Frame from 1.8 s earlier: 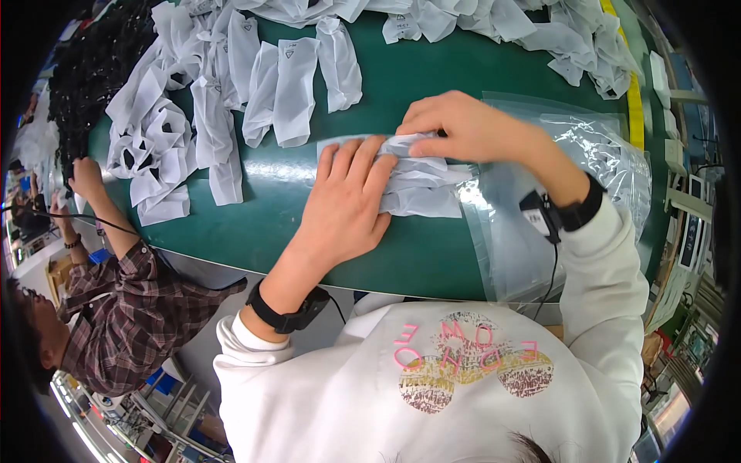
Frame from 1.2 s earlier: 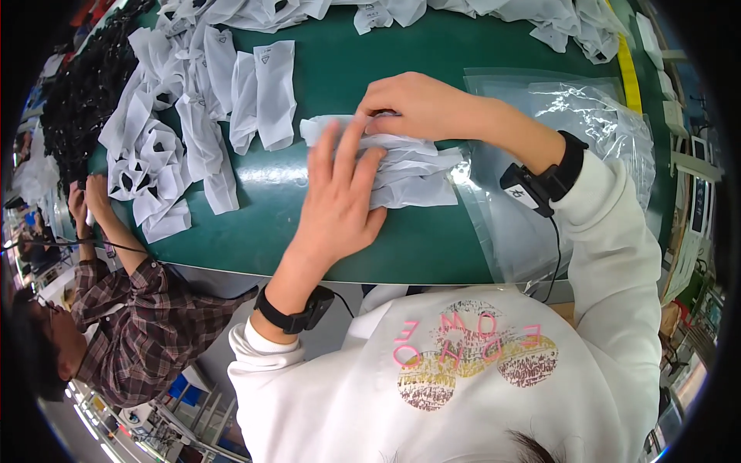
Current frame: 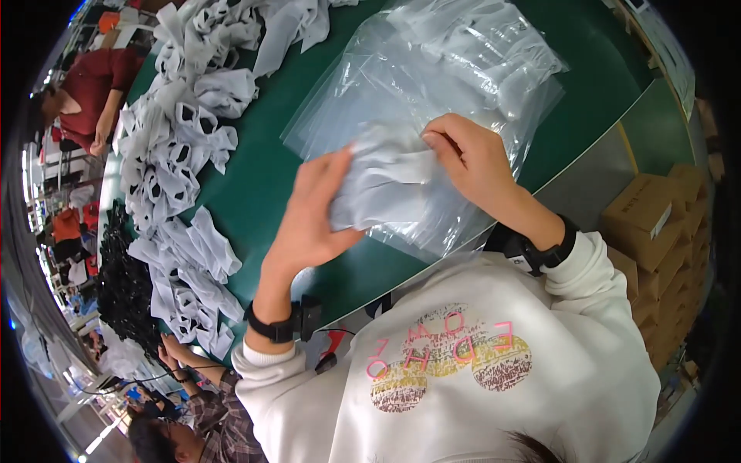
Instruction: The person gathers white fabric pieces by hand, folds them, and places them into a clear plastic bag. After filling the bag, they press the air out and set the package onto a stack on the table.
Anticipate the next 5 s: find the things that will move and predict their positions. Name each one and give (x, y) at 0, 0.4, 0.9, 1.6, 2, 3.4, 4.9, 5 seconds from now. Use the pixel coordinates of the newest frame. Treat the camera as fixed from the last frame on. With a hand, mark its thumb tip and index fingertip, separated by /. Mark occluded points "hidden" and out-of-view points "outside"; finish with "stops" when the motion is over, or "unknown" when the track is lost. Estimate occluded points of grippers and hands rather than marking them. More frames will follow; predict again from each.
bundle of white fabric pieces: (380, 179) (332, 189) (396, 137) (408, 64) (385, 65) hidden hidden hidden
bundle of white fabric pieces: hidden hidden hidden hidden hidden (275, 242) (292, 240) (295, 242)
clear plastic bag: (440, 122) (456, 104) (456, 103) (451, 98) (435, 103) (416, 113) stops
left hand: (353, 220)/(338, 146) (344, 238)/(346, 150) (385, 177)/(386, 104) (415, 96)/(393, 34) (410, 100)/(381, 50) (273, 263)/(258, 243) (304, 258)/(276, 245) (305, 258)/(275, 242)
right hand: (428, 143)/(432, 137) (431, 146)/(434, 143) (435, 142)/(439, 132) (408, 185)/(413, 175) (421, 181)/(423, 172) (262, 205)/(248, 200) (296, 208)/(278, 209) (291, 203)/(274, 206)

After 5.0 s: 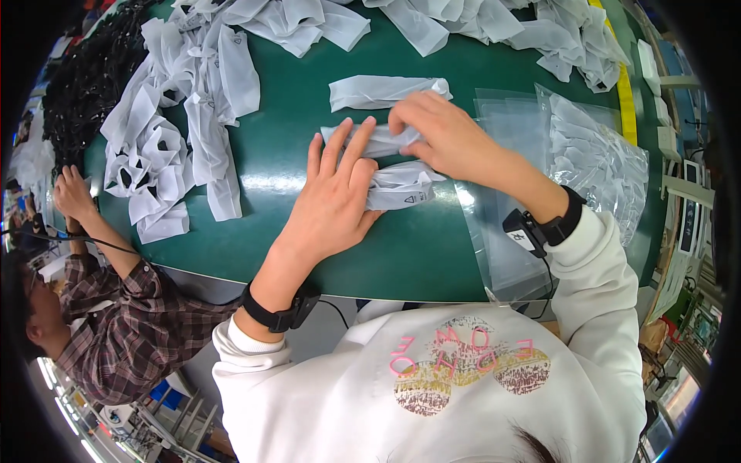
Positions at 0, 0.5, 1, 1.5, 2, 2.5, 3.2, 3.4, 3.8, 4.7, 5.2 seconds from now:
bundle of white fabric pieces: (384, 183) (390, 171) (393, 168) (396, 164) (399, 161) (401, 171) (395, 169) (391, 161) (394, 161) (511, 176) (543, 180)
clear plastic bag: (558, 188) (558, 188) (558, 188) (558, 188) (558, 188) (558, 188) (558, 188) (558, 188) (558, 188) (577, 206) (576, 205)
white fabric piece: (388, 91) (384, 89) (379, 106) (374, 80) hidden hidden hidden hidden hidden hidden hidden
white fabric piece: (415, 25) (415, 25) (415, 25) (415, 25) (416, 17) (374, 120) hidden hidden hidden hidden hidden
right hand: (408, 144)/(396, 130) (410, 103)/(399, 88) (406, 114)/(399, 95) (399, 90)/(390, 73) (407, 45)/(404, 33) (409, 116)/(401, 109) (410, 205)/(406, 141) (424, 218)/(426, 173) (498, 208)/(526, 183) (563, 224)/(566, 227) (535, 242)/(544, 247)

